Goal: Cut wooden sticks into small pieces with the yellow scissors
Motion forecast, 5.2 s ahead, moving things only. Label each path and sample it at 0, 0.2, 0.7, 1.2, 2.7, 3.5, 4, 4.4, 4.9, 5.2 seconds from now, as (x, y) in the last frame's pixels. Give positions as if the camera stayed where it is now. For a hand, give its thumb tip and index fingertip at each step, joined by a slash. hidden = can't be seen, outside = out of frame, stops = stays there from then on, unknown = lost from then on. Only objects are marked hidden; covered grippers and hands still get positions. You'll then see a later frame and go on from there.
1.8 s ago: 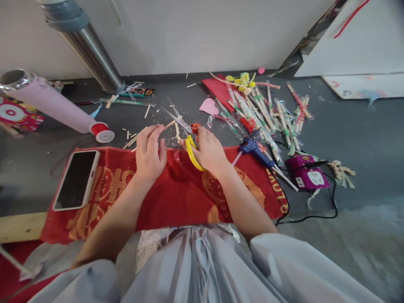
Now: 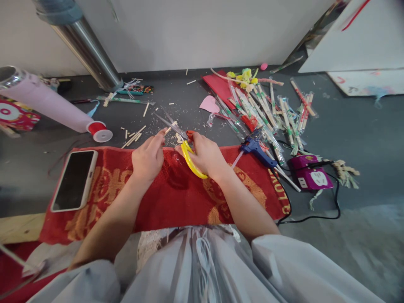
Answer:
long wooden stick: (153, 142) (150, 140) (124, 140) (120, 141) (154, 137) (150, 146) (156, 148) (154, 146) (153, 145) (152, 143)
left hand: (160, 143)/(166, 130) (168, 148)/(166, 131) (197, 184)/(178, 134) (200, 182)/(176, 132) (169, 146)/(167, 127) (157, 141)/(164, 135) (164, 141)/(170, 136) (162, 139)/(169, 136) stops
right hand: (173, 146)/(187, 141) (174, 142)/(187, 143) (167, 143)/(169, 153) (162, 143)/(168, 154) (177, 139)/(192, 138) (171, 150)/(185, 137) (170, 151)/(182, 139) (172, 151)/(185, 136) (173, 151)/(184, 137) (172, 148)/(183, 141)

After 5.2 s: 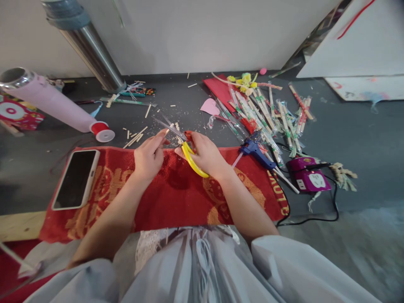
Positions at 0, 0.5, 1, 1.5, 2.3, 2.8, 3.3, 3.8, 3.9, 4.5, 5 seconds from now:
yellow-handled scissors: (184, 142) (191, 135) (182, 139) (182, 140) (180, 139) (182, 144) (180, 147) stops
long wooden stick: (154, 143) (145, 133) (131, 139) (130, 138) (140, 142) (147, 145) (148, 151) stops
left hand: (162, 141)/(169, 135) (181, 160)/(179, 150) (205, 181)/(179, 135) (206, 182)/(178, 135) (201, 179)/(177, 134) (165, 143)/(163, 130) (160, 139)/(162, 142) (160, 141)/(162, 141) stops
right hand: (173, 148)/(184, 142) (182, 134)/(183, 150) (167, 160)/(167, 145) (167, 159)/(168, 149) unknown

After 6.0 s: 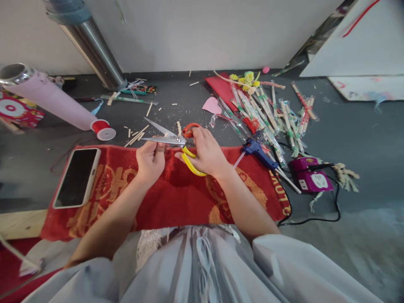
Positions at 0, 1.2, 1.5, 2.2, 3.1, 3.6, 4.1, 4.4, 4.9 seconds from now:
long wooden stick: (153, 153) (151, 149) (152, 149) (151, 147) (127, 134) (127, 133) (127, 132) (135, 144) (135, 148)
left hand: (163, 140)/(166, 152) (159, 138)/(163, 141) (161, 137)/(165, 149) (167, 142)/(167, 133) (207, 180)/(179, 133) (205, 178)/(178, 134) (197, 169)/(172, 132) (169, 147)/(167, 127) (160, 135)/(159, 135)
right hand: (172, 155)/(184, 137) (168, 160)/(180, 139) (167, 159)/(180, 140) (172, 148)/(184, 144) (162, 164)/(165, 149) unknown

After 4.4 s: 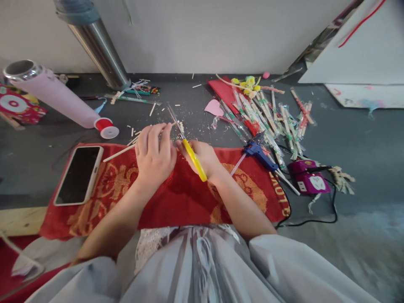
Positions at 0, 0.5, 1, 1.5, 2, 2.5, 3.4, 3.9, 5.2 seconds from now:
long wooden stick: (140, 142) (139, 147) (143, 145) (145, 145) (151, 146) (151, 147) (151, 146) (154, 148) (156, 147)
left hand: (173, 146)/(173, 127) (164, 134)/(163, 134) (164, 131)/(164, 131) (162, 132)/(165, 131) (164, 136)/(168, 134) (167, 138)/(169, 133) (165, 137)/(169, 137) (167, 137)/(171, 142) (173, 136)/(177, 146)
right hand: (173, 141)/(187, 158) (168, 144)/(184, 161) (171, 143)/(187, 160) (168, 148)/(183, 153) (170, 151)/(181, 143) (175, 148)/(186, 143) (173, 149)/(185, 146) (175, 148)/(185, 141) (176, 152)/(187, 136)

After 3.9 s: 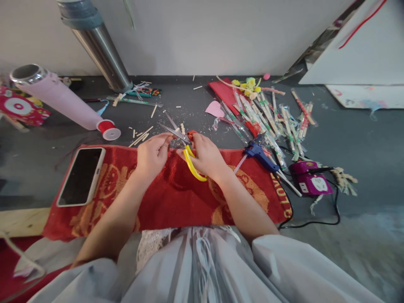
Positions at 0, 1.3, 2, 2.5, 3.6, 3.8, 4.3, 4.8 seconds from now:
yellow-handled scissors: (186, 143) (188, 142) (188, 144) (186, 148) (189, 140) (188, 139) (188, 138) (192, 135)
long wooden stick: (156, 149) (158, 148) (160, 150) (157, 152) (140, 150) (130, 138) (130, 126) (144, 121)
left hand: (169, 138)/(172, 143) (174, 137)/(178, 148) (175, 140)/(174, 152) (170, 143)/(173, 146) (156, 139)/(156, 125) (149, 129)/(147, 126) (148, 120)/(146, 122) (161, 121)/(160, 121)
right hand: (177, 149)/(187, 142) (177, 153)/(189, 138) (182, 151)/(190, 139) (180, 157)/(186, 146) (183, 146)/(195, 140) (183, 145)/(194, 141) (184, 143)/(197, 140) (188, 140)/(200, 138)

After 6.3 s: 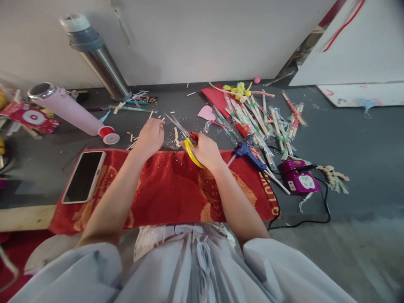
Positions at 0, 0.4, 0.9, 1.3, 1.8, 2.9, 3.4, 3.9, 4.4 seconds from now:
yellow-handled scissors: (187, 139) (181, 144) (179, 146) (179, 147) (178, 146) (182, 139) (183, 138) (182, 139) (177, 138)
long wooden stick: (148, 136) (151, 143) (152, 149) (153, 149) hidden (141, 136) (141, 134) (142, 136) (140, 133)
left hand: (160, 126)/(164, 125) (164, 136)/(168, 139) (166, 138)/(170, 140) (166, 139)/(167, 147) unknown
right hand: (181, 141)/(193, 140) (174, 148)/(186, 145) (169, 152)/(182, 145) (170, 154)/(181, 144) (173, 150)/(184, 148) (168, 142)/(176, 153) (170, 142)/(173, 150) (170, 146)/(175, 151) (169, 148)/(171, 145)

